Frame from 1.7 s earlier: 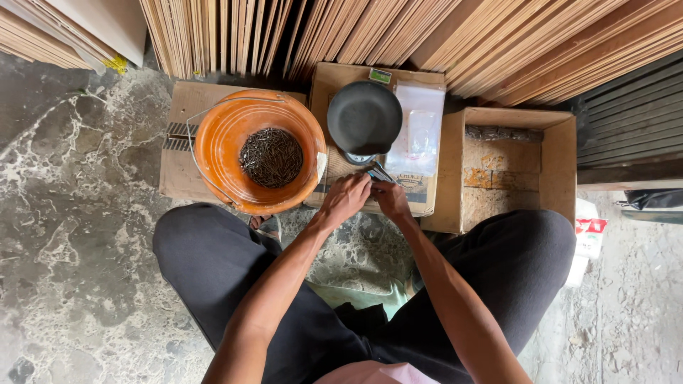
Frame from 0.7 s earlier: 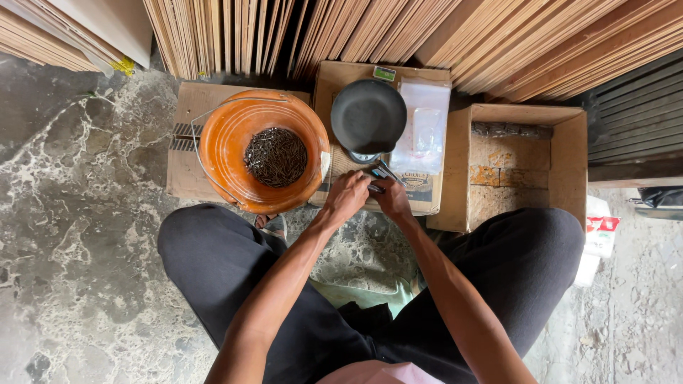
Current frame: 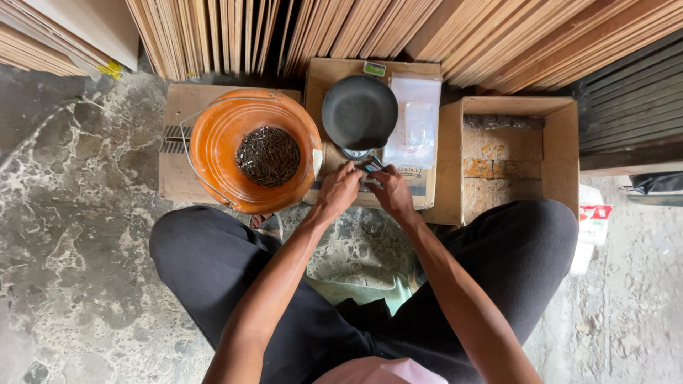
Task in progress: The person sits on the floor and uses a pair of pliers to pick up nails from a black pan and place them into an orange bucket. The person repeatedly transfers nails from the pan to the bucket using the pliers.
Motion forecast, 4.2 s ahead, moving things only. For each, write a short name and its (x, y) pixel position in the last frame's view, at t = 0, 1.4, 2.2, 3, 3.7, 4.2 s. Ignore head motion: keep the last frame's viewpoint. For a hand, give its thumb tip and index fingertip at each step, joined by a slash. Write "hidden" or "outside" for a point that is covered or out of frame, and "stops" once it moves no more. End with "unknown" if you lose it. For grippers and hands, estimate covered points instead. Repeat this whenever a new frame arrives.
right hand: (368, 186)/(367, 178) (372, 189)/(370, 174) (376, 171)/(372, 184) (367, 190)/(368, 184) stops

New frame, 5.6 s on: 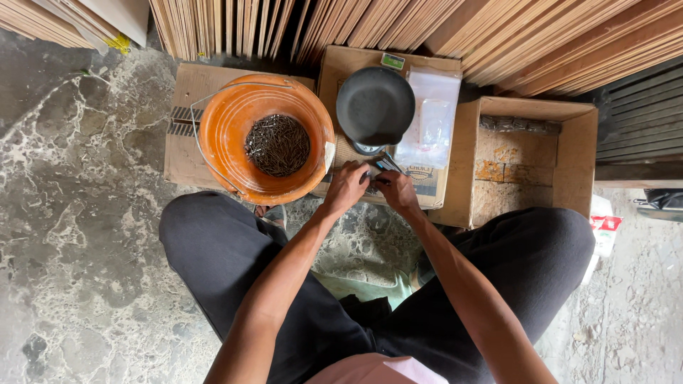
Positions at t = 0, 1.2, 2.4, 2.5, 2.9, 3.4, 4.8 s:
right hand: (373, 182)/(372, 180) (377, 182)/(374, 180) (374, 184)/(378, 180) (372, 185)/(373, 176) (371, 183)/(370, 177) (376, 182)/(372, 179) (389, 181)/(398, 172)

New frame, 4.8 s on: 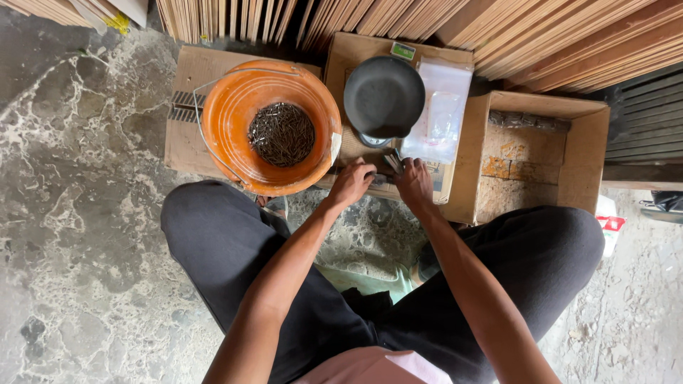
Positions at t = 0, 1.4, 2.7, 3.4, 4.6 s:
small clear plastic bag of nails: (379, 177) (374, 182) (311, 190) (391, 124) hidden
metal and blue stapler: (394, 162) hidden hidden (380, 154) (380, 154)
left hand: (372, 180)/(375, 176) (371, 192)/(376, 175) (314, 202)/(309, 183) (359, 192)/(359, 174) (360, 181)/(362, 156)
right hand: (394, 176)/(404, 166) (384, 181)/(383, 182) (317, 191)/(320, 184) (387, 131)/(389, 111) (371, 147)/(374, 122)

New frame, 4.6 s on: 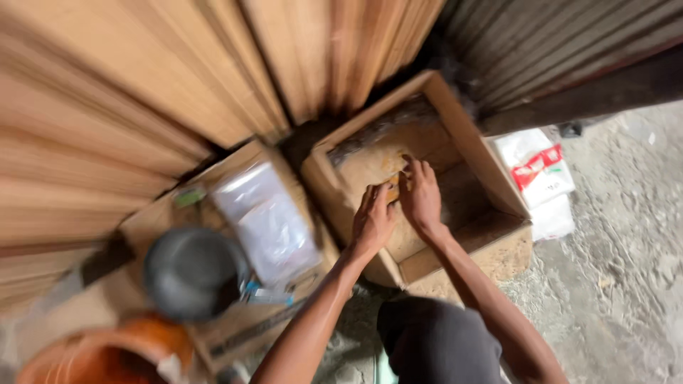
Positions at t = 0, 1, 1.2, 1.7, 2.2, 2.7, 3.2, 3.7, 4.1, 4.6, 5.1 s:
left hand: (389, 208)/(392, 186) (314, 177)/(314, 171) (313, 167)/(313, 160) (312, 162)/(311, 166) (348, 167)/(349, 161) (388, 185)/(393, 178) (310, 186)/(314, 184) (319, 176)/(316, 172) (375, 178)/(377, 181) (387, 192)/(386, 193) (318, 178)/(321, 166)
right hand: (400, 177)/(404, 155) (366, 212)/(361, 204) (370, 219)/(367, 209) (375, 214)/(370, 205) (379, 194)/(372, 194) (399, 167)/(391, 167) (384, 173)/(388, 159) (383, 189)/(377, 178) (386, 175)/(370, 178) (396, 174)/(387, 175) (397, 169)/(392, 158)

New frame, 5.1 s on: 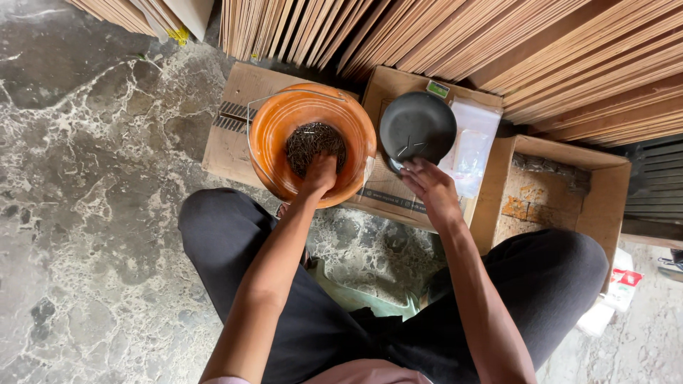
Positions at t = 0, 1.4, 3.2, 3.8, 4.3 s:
left hand: (331, 172)/(334, 161) (413, 192)/(417, 189) (357, 151)/(363, 142) (347, 152)/(349, 146) (324, 172)/(327, 174)
right hand: (419, 170)/(414, 158) (422, 179)/(410, 175) (416, 175)/(409, 166) (441, 158)/(429, 153) (444, 154)/(429, 146)

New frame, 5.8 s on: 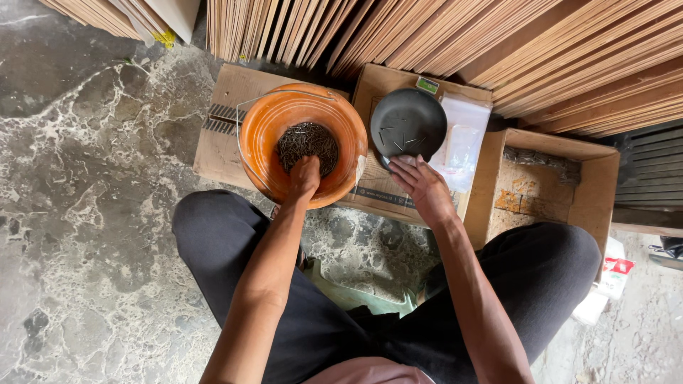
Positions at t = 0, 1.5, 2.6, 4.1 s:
left hand: (312, 178)/(315, 177) (318, 175)/(321, 175) (320, 164)/(317, 144) (316, 177)/(318, 180)
right hand: (417, 156)/(399, 156) (412, 168)/(408, 155) (403, 167)/(396, 161) (411, 167)/(407, 156)

